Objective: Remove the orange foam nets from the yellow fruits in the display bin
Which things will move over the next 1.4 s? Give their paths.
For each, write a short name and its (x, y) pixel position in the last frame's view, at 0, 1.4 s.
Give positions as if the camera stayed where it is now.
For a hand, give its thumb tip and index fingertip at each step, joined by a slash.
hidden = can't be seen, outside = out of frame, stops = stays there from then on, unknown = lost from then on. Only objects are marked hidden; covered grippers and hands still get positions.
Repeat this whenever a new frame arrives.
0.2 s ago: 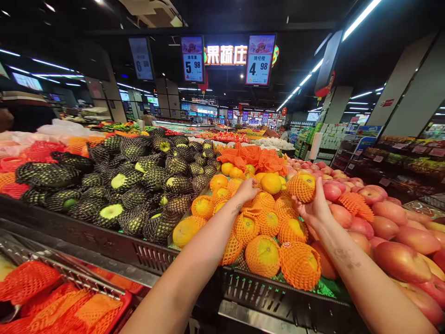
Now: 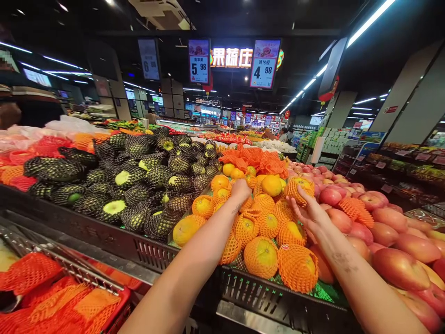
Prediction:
yellow fruit in orange net: (243, 199) (235, 162)
left hand: (248, 190)/(249, 188) (245, 168)/(227, 156)

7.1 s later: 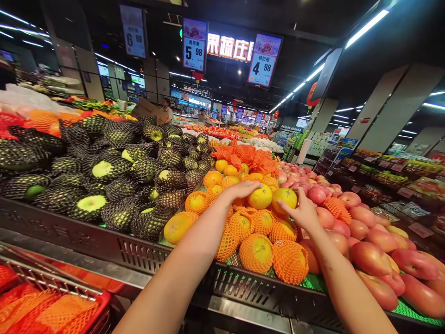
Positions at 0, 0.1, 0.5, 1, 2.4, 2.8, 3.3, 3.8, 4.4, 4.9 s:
large yellow fruit: (260, 197) (258, 196) (247, 200) hidden hidden hidden (243, 198) stops
greenish yellow fruit: (284, 199) (282, 201) (280, 205) (282, 205) (281, 207) (282, 209) (282, 210) (288, 209) (283, 208) (279, 204)
orange foam net: hidden hidden hidden hidden (257, 201) (276, 190) (284, 196) (296, 209) (288, 207) (282, 200)
left hand: (262, 184)/(260, 191) (258, 183)/(254, 190) (252, 205)/(241, 198) (250, 208)/(257, 206) (262, 191)/(262, 195) (270, 175)/(271, 176) (287, 197)/(280, 183) (292, 187)/(296, 196) (288, 192)/(283, 198) (277, 187)/(272, 190)
right hand: (278, 200)/(288, 193) (271, 206)/(283, 192) (269, 210)/(281, 194) (273, 203)/(279, 195) (276, 210)/(282, 191) (284, 204)/(282, 190) (287, 202)/(288, 195) (311, 206)/(308, 202) (293, 196)/(299, 195) (285, 190)/(293, 188)

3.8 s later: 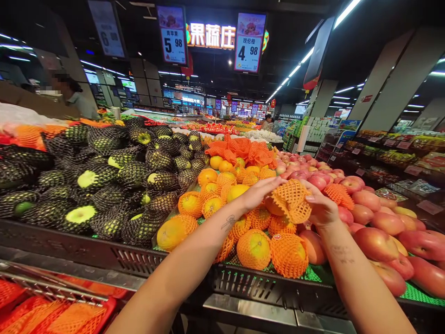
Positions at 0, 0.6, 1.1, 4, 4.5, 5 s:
greenish yellow fruit: (284, 201) (280, 200) (277, 196) (279, 182) (288, 198) (283, 190)
orange foam net: (291, 200) (283, 199) (278, 192) (279, 181) (286, 197) (281, 190)
left hand: (284, 178)/(291, 187) (283, 183)/(277, 190) (271, 179)/(267, 182) (272, 177)/(271, 172) (278, 191)/(280, 183) (277, 181)/(277, 187)
right hand: (305, 196)/(304, 192) (288, 186)/(295, 185) (281, 181)/(290, 178) (300, 183)/(291, 182) (307, 182)/(299, 185) (296, 186)/(282, 178)

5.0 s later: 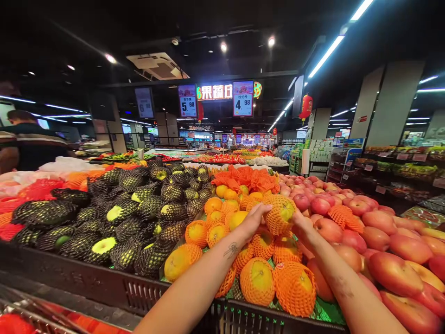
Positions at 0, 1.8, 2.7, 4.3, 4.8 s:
large yellow fruit: (237, 221) (247, 222) (266, 216) stops
greenish yellow fruit: (280, 214) (305, 197) (296, 207) (291, 207) (334, 238)
orange foam net: (277, 214) (300, 198) (295, 209) (290, 207) (332, 237)
left hand: (272, 206)/(275, 211) (254, 239)/(248, 213) (275, 230)/(267, 203) (208, 213)/(213, 206) (237, 200)/(238, 195)
right hand: (288, 209)/(279, 203) (317, 193)/(310, 194) (280, 212)/(298, 198) (277, 204)/(296, 209) (343, 221)/(332, 231)

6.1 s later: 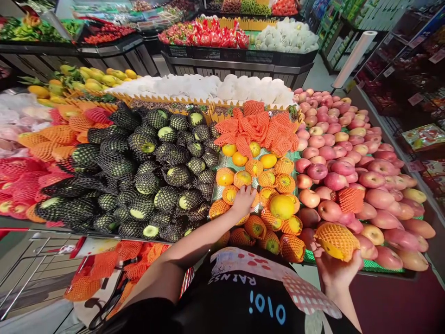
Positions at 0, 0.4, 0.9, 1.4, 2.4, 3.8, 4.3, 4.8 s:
greenish yellow fruit: (337, 241) (329, 239) (337, 241) (342, 235) (245, 152) hidden hidden hidden
orange foam net: (337, 239) (329, 238) (337, 241) (342, 235) (245, 153) hidden hidden hidden
small yellow fruit: (229, 149) (229, 149) (229, 149) (229, 149) (211, 147) (184, 197) stops
bunch of orange foam nets: hidden hidden hidden (251, 130) (251, 130) (251, 130) (270, 104) (298, 129)
left hand: (251, 209)/(255, 193) (239, 168)/(239, 164) (250, 147)/(249, 144) (235, 123)/(235, 114) (210, 155)/(209, 133) (187, 199)/(176, 184) stops
right hand: (358, 249)/(337, 231) (331, 244)/(327, 232) (342, 246)/(335, 235) (355, 238)/(341, 227) (241, 162)/(248, 144) (212, 140)/(218, 128) (270, 94)/(270, 91) unknown

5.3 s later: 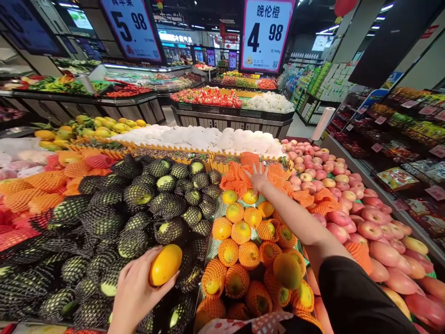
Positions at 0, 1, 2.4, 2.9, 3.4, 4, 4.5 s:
small yellow fruit: (165, 265) (262, 279) (259, 275) stops
left hand: (173, 271)/(162, 251) (263, 295)/(259, 262) unknown
right hand: (252, 195)/(244, 169) (298, 332)/(292, 305) outside outside outside outside outside

